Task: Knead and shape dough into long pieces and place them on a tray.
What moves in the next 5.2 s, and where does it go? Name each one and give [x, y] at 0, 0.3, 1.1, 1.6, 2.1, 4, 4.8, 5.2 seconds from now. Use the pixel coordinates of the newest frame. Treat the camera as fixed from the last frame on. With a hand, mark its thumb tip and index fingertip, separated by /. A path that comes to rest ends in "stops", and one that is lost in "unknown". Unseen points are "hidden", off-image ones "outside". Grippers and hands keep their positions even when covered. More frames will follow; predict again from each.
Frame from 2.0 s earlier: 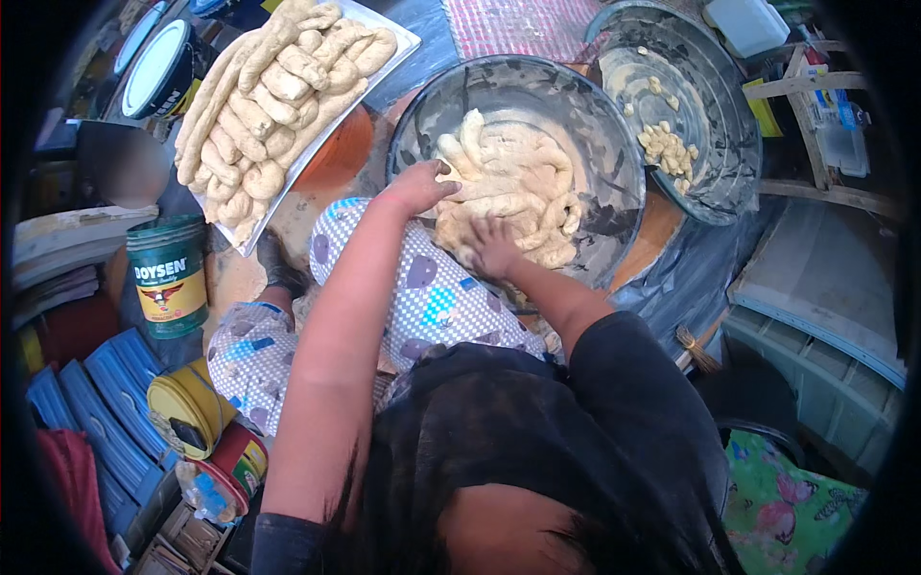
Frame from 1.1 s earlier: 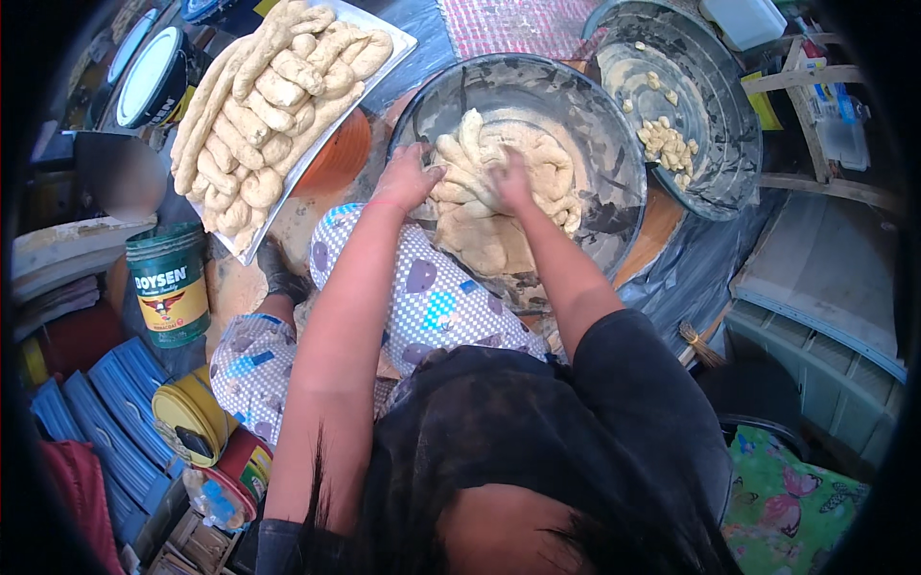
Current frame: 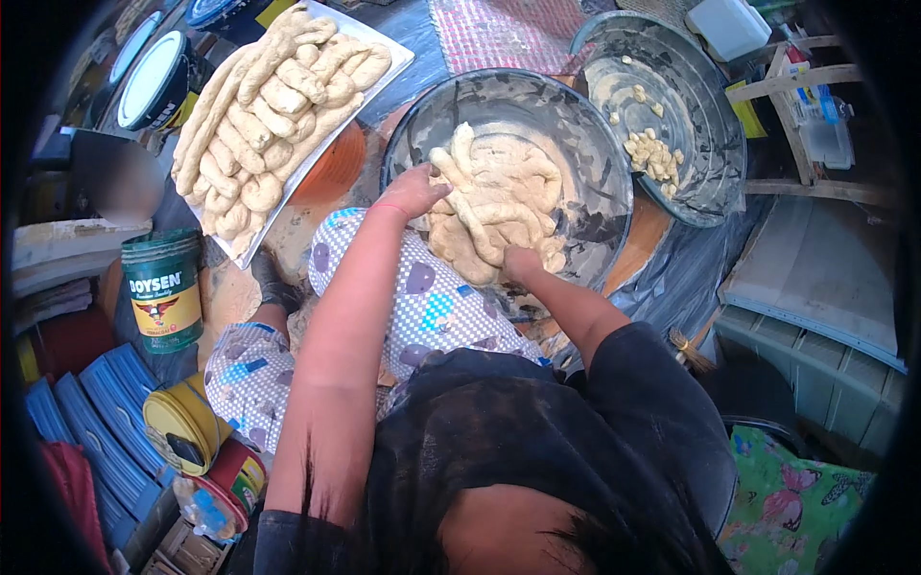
long dough rope: [476, 234] [464, 222] [399, 65] [135, 190] [188, 150] [227, 139] [236, 126] [236, 126]
left hand: [451, 185]/[434, 171] [452, 203]/[451, 171] [339, 145]/[340, 125] [74, 262]/[81, 240] [204, 146]/[205, 148] [231, 159]/[195, 147] [440, 177]/[413, 139] [440, 177]/[418, 157]
right hand: [507, 258]/[510, 254] [476, 229]/[471, 232] outside [219, 91]/[212, 83] [218, 155]/[210, 131] [251, 105]/[266, 43] [520, 227]/[538, 198] [504, 226]/[516, 203]

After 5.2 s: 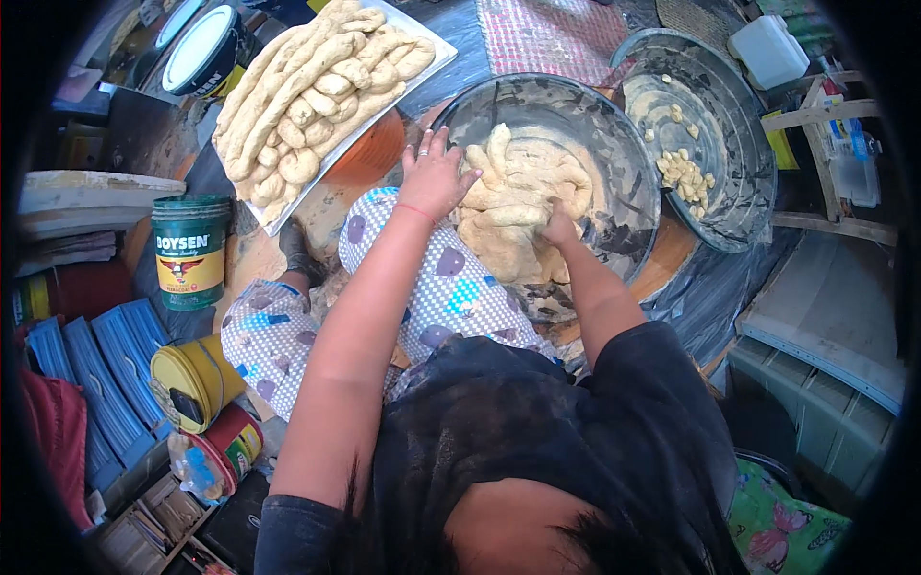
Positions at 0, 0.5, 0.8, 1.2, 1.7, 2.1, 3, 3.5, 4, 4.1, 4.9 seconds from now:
long dough rope: [518, 216] [524, 222] [512, 235] [525, 223] [561, 121] [660, 115] [533, 176] [549, 186] [499, 205] [498, 210] [507, 222]
left hand: [476, 169]/[457, 148] [479, 170]/[460, 150] [480, 173]/[461, 154] [477, 241]/[495, 197] [497, 171]/[488, 169] [504, 169]/[496, 176] [500, 177]/[487, 165] unknown
right hand: [533, 229]/[547, 208] [526, 246]/[536, 233] [520, 282]/[518, 269] [539, 229]/[513, 214] [588, 139]/[563, 116] [703, 157]/[657, 112] [515, 258]/[513, 261] [551, 223]/[559, 218] [521, 204]/[532, 191] [526, 226]/[540, 202] [508, 233]/[491, 215]

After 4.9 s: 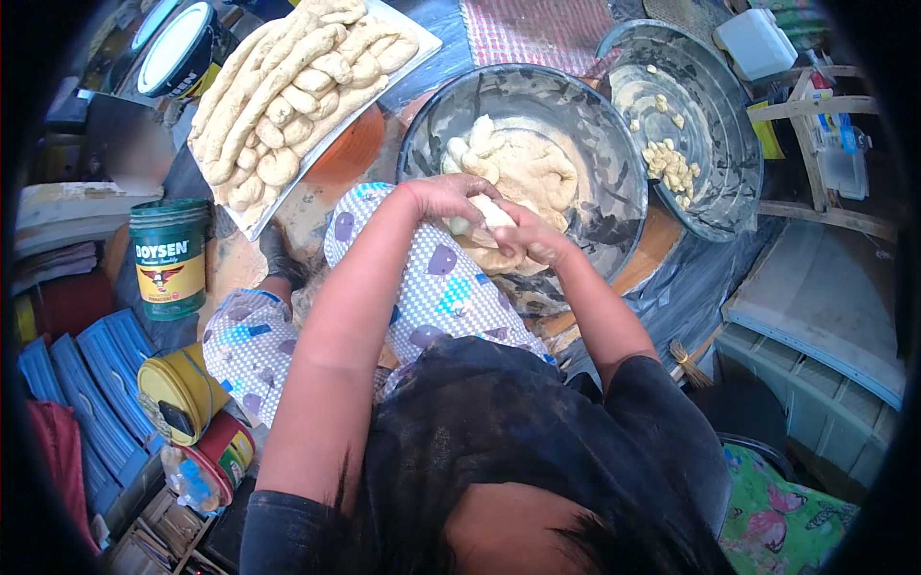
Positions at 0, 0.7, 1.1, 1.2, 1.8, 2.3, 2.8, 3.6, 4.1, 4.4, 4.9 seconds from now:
long dough rope: [495, 217] [472, 182] [494, 201] [489, 204] [487, 208] [476, 170] [274, 156] [151, 110] [132, 38] outside [221, 42]
left hand: [479, 222]/[498, 200] [480, 147]/[474, 153] [477, 154]/[474, 147] [469, 153]/[466, 149] [489, 173]/[476, 151] [549, 52]/[541, 73] unknown
right hand: [496, 229]/[478, 210] [457, 186]/[460, 154] [504, 259]/[498, 245] [495, 251]/[492, 237] [493, 213]/[487, 213] [479, 162]/[482, 113] [496, 203]/[499, 188] unknown

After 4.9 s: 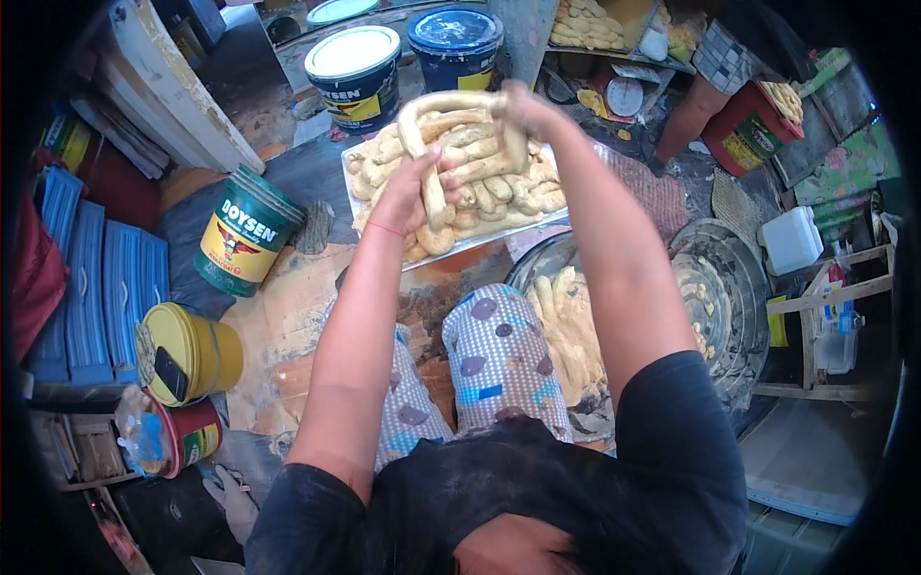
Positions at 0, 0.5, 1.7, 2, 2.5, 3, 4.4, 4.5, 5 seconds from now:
long dough rope: [446, 102] [466, 121] hidden hidden hidden hidden hidden hidden hidden
long dough rope: hidden hidden [540, 318] [543, 301] [511, 142] [459, 126] [459, 108] [451, 115] [466, 132]
left hand: [432, 150]/[439, 146] [474, 164]/[459, 148] [537, 293]/[550, 283] [554, 252]/[573, 234] [460, 109]/[486, 96] [513, 209]/[518, 195] [514, 200]/[508, 176] [511, 200]/[507, 176] [498, 200]/[505, 189]
right hand: [487, 112]/[496, 78] [511, 130]/[509, 100] [519, 370]/[523, 349] [532, 367]/[535, 358] [559, 116]/[540, 113] [482, 132]/[502, 117] [460, 91]/[480, 74] [451, 100]/[467, 85] [502, 172]/[507, 148]

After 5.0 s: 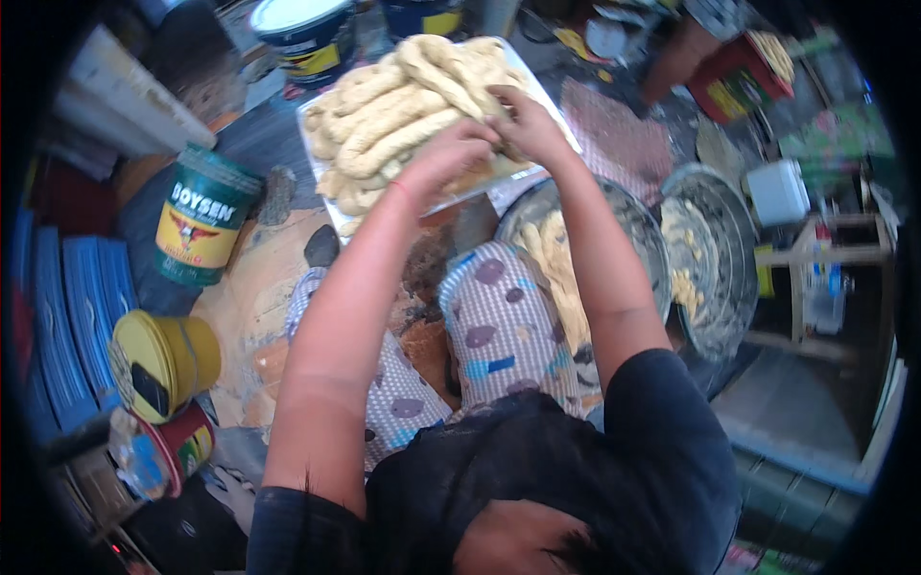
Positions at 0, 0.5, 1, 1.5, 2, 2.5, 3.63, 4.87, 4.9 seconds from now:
long dough rope: [443, 75] [445, 96] stops
long dough rope: hidden [541, 287] [530, 281] [513, 276] [585, 306] [556, 281] [740, 275] [594, 277] [582, 279]
left hand: [485, 150]/[490, 137] [545, 259]/[547, 234] [544, 257]/[537, 243] [539, 250]/[530, 240] [566, 315]/[584, 268] [573, 272]/[572, 259] [590, 259]/[575, 254] [566, 269]/[549, 260] [565, 268]/[548, 260]
right hand: [484, 118]/[488, 91] [554, 314]/[562, 295] [543, 297]/[554, 280] [522, 290]/[524, 278] [608, 310]/[606, 306] [543, 318]/[551, 293] [761, 293]/[773, 273] [573, 297]/[565, 298] [583, 283]/[575, 284]

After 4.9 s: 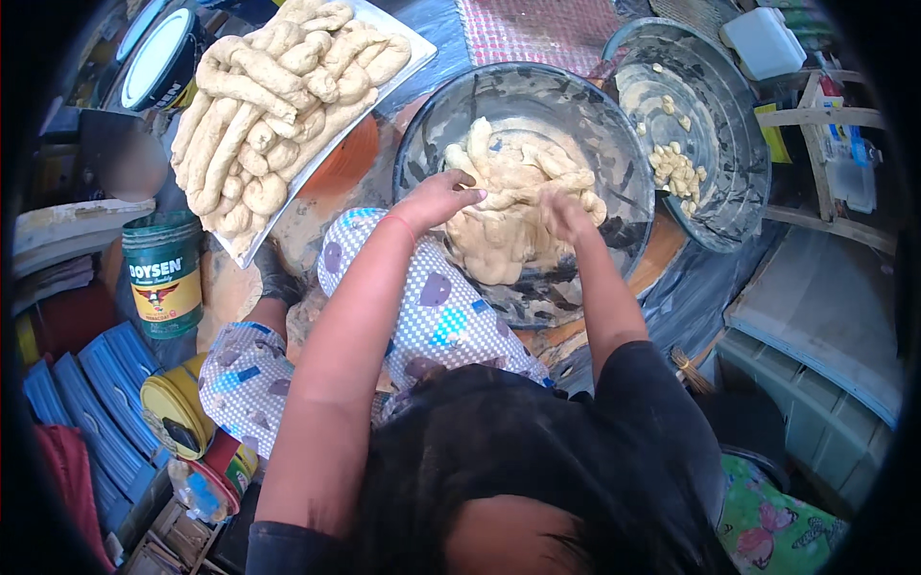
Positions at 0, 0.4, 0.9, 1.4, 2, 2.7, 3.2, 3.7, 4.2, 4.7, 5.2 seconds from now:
long dough rope: [535, 193] [519, 188] [499, 228] [517, 216] [530, 210] [508, 214] [529, 227] [437, 55] [133, 240] [138, 111] [234, 138]
left hand: [489, 192]/[475, 184] [485, 189]/[472, 183] [487, 188]/[476, 182] [489, 188]/[476, 183] [494, 186]/[481, 179] [485, 183]/[473, 178] [535, 258]/[535, 199] unknown
right hand: [548, 194]/[539, 196] [507, 167]/[506, 165] [504, 255]/[498, 245] [473, 227]/[494, 204] [550, 209]/[577, 193] [484, 232]/[498, 206] [540, 189]/[525, 177] [460, 232]/[464, 217] [369, 177]/[325, 127] [232, 90]/[233, 58] [200, 131]/[187, 117]

